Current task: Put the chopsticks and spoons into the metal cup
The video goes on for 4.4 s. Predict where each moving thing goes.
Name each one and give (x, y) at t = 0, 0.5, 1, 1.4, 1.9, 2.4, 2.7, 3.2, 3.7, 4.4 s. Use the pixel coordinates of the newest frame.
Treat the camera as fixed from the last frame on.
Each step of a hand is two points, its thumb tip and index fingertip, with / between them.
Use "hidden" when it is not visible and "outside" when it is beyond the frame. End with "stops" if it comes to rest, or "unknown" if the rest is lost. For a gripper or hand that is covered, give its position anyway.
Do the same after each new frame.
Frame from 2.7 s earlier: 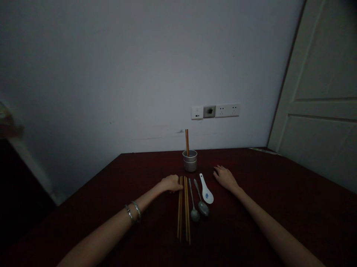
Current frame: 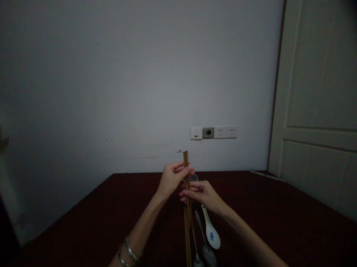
pair of wooden chopsticks: (189, 193) (185, 193) (189, 196) (191, 197) (191, 197) (190, 195) (191, 194) (190, 176) (192, 155) (191, 166)
left hand: (191, 168)/(190, 164) (189, 168)/(190, 172) (194, 174)/(197, 176) (195, 175)/(197, 179) (196, 175)/(198, 180) (196, 176)/(198, 178) (196, 176)/(198, 178) (181, 169)/(183, 172) (163, 180)/(164, 185) (165, 182)/(166, 187)
right hand: (186, 192)/(181, 190) (193, 185)/(186, 181) (190, 164)/(187, 159) (191, 166)/(189, 161) (193, 169)/(190, 159) (189, 168)/(189, 166) (189, 168)/(189, 167) (192, 148)/(192, 148) (191, 136)/(193, 135) (189, 151)/(190, 150)

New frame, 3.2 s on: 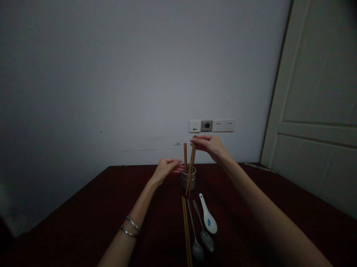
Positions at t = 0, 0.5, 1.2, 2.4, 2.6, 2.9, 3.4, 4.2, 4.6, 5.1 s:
pair of wooden chopsticks: (191, 168) (191, 147) (189, 159) (188, 162) stops
pair of wooden chopsticks: (186, 232) (186, 232) (186, 232) (186, 232) (186, 232) (186, 232) (186, 232) (186, 232) (188, 241) (188, 241)
left hand: (181, 161)/(183, 164) (161, 172)/(162, 177) (163, 174)/(164, 178) (163, 174)/(164, 178) (163, 175)/(164, 178) (164, 175)/(164, 179) (164, 177)/(165, 179) (181, 202)/(177, 205) (187, 213)/(182, 218) (189, 211)/(184, 210)
right hand: (193, 140)/(193, 140) (190, 128)/(193, 127) (187, 144)/(189, 143) (186, 151)/(187, 149) (190, 153)/(190, 151) (210, 169)/(208, 168) (222, 187)/(221, 183) stops

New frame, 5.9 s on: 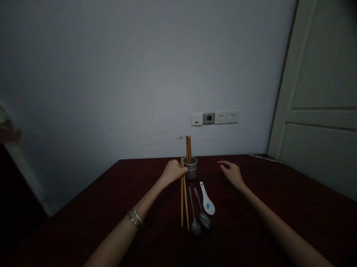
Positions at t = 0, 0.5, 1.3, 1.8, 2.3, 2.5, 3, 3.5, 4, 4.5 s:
pair of wooden chopsticks: (184, 193) (189, 176) (185, 169) (185, 172) (188, 173) (189, 172) (189, 171) (188, 171) (188, 162) (194, 136)
left hand: (185, 169)/(182, 175) (187, 153)/(184, 159) (183, 145)/(184, 148) (187, 149)/(189, 150) (190, 153)/(194, 154) (191, 154)/(195, 155) (190, 155)/(194, 157) (189, 155)/(193, 156) (184, 151)/(186, 150) (166, 160)/(167, 164)
right hand: (220, 165)/(217, 163) (182, 171)/(181, 170) (181, 168)/(178, 168) (188, 144)/(185, 136) (190, 145)/(187, 142) (189, 145)/(187, 143) (189, 146)/(187, 141) (187, 148)/(186, 150) (187, 138)/(188, 141) (192, 116)/(194, 118)

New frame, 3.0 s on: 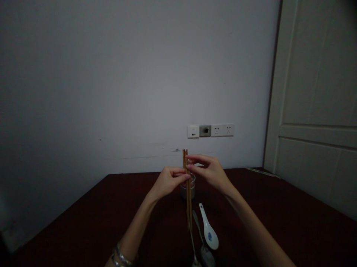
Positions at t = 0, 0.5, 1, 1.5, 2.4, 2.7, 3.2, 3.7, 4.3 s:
pair of wooden chopsticks: (189, 195) (188, 195) (187, 183) (191, 151) (191, 168) stops
left hand: (190, 176)/(194, 178) (189, 177)/(193, 176) (183, 171)/(185, 168) (162, 176)/(162, 181) (160, 182)/(161, 186) stops
right hand: (189, 167)/(186, 160) (186, 169)/(186, 171) (186, 155)/(187, 158) (190, 130)/(192, 132) (187, 154)/(190, 156) (187, 154)/(189, 156) (186, 154)/(188, 156) (190, 155)/(192, 157) (217, 200)/(216, 194)

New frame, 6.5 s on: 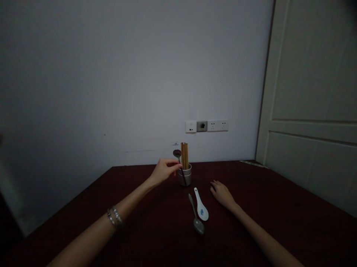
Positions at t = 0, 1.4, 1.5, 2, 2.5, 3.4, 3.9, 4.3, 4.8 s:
long-handled round metal spoon: (181, 165) (177, 148) (178, 150) (179, 157) (180, 159) stops
left hand: (182, 165)/(182, 168) (178, 143)/(178, 144) (179, 145)/(179, 146) (180, 156)/(180, 158) unknown
right hand: (212, 187)/(210, 183) (185, 177)/(185, 163) (185, 178)/(184, 165) (184, 179)/(183, 167) (184, 179)/(183, 167) (184, 179)/(184, 167) (185, 180)/(184, 166) (196, 176)/(199, 164) (219, 185)/(217, 182)

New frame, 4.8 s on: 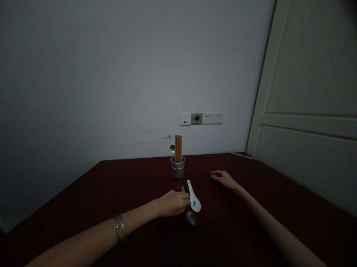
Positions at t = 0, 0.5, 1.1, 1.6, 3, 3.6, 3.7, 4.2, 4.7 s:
oval metal spoon: (188, 207) (188, 207) (186, 203) (181, 163) (183, 169) (181, 155) (180, 148) (178, 150) (177, 157)
left hand: (185, 209)/(192, 207) (186, 208)/(190, 205) (185, 203)/(187, 205) (183, 164)/(181, 165) (186, 167)/(184, 168) (177, 157)/(175, 155) (171, 153)/(169, 151) (172, 157)/(171, 155) (173, 160)/(175, 157)
right hand: (211, 177)/(210, 174) (214, 179)/(212, 177) (214, 179)/(212, 178) (197, 163)/(194, 163) (187, 150)/(186, 150) (184, 137)/(184, 140) (184, 132)/(183, 134) (178, 138)/(178, 141) (176, 147)/(176, 149)

